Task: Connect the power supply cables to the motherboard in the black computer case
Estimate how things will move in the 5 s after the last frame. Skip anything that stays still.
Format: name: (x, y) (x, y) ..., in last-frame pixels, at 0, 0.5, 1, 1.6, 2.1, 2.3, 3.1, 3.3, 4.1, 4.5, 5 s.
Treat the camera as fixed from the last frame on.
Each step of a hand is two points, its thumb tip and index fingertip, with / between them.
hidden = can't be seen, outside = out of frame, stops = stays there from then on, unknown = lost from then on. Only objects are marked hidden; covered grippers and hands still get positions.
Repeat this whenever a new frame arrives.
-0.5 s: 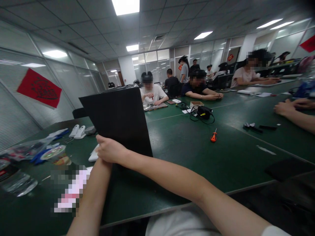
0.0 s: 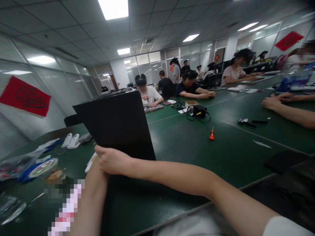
black computer case: (118, 133) (138, 126) (142, 122) (145, 117) (149, 115) stops
multicolored power supply cable bundle with connector: (160, 121) (160, 121) (160, 121) (160, 121) (160, 121) (160, 121) (151, 120) (153, 119) stops
right hand: (102, 163)/(103, 160) (140, 157)/(142, 151) (136, 154)/(137, 147) (164, 131)/(163, 127) (166, 128)/(168, 128) (167, 128)/(170, 129) (149, 117)/(151, 119) (154, 116)/(157, 119) (153, 120)/(156, 120) (152, 120)/(153, 122) (155, 123)/(155, 124)

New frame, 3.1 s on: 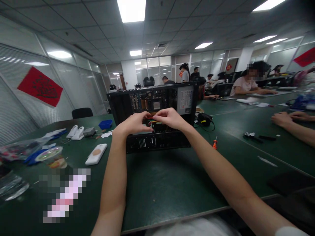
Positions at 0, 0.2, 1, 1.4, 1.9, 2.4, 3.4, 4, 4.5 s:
multicolored power supply cable bundle with connector: (155, 121) (157, 121) (158, 118) (158, 121) (158, 120) (166, 115) (158, 127) stops
left hand: (153, 130)/(152, 118) (154, 128)/(153, 119) (157, 125)/(160, 111) (159, 126)/(160, 115) (161, 127)/(163, 116) (159, 114)/(162, 105) (154, 124)/(156, 124) stops
right hand: (153, 118)/(155, 120) (159, 117)/(160, 121) (157, 121)/(160, 122) (156, 121)/(157, 123) (158, 124)/(159, 125) (161, 110)/(161, 112) (163, 124)/(162, 123) stops

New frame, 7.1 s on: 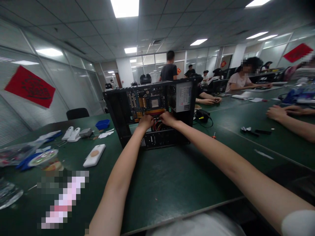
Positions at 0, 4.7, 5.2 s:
black computer case: (151, 115) (132, 129) (141, 125)
right hand: (162, 119)/(159, 120) (106, 162)/(112, 163) unknown

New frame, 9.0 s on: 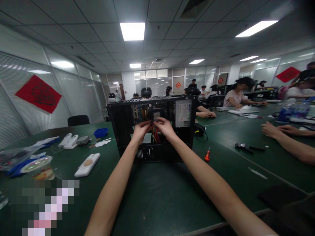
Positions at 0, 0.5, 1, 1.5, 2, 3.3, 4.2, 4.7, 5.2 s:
left hand: (151, 124)/(151, 121) (150, 129)/(153, 124) (151, 132)/(154, 130) (152, 133)/(154, 131) unknown
right hand: (153, 122)/(154, 119) (158, 128)/(151, 123) (156, 131)/(153, 129) (162, 131)/(161, 131) (162, 134)/(161, 134) (159, 133)/(157, 131) (161, 133)/(160, 132) (163, 131)/(162, 133) (164, 132)/(163, 133)

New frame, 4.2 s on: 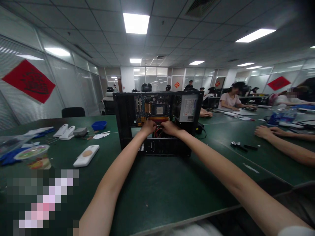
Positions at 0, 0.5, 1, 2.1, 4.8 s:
black computer case: (157, 123) (157, 123) (157, 123) (157, 123) (127, 133)
left hand: (156, 126)/(157, 126) (156, 126)/(157, 127) (156, 126)/(157, 127) (153, 134)/(150, 141) unknown
right hand: (163, 127)/(161, 127) (164, 126)/(163, 128) (165, 126)/(164, 127) (186, 139)/(184, 138) (93, 163)/(101, 160)

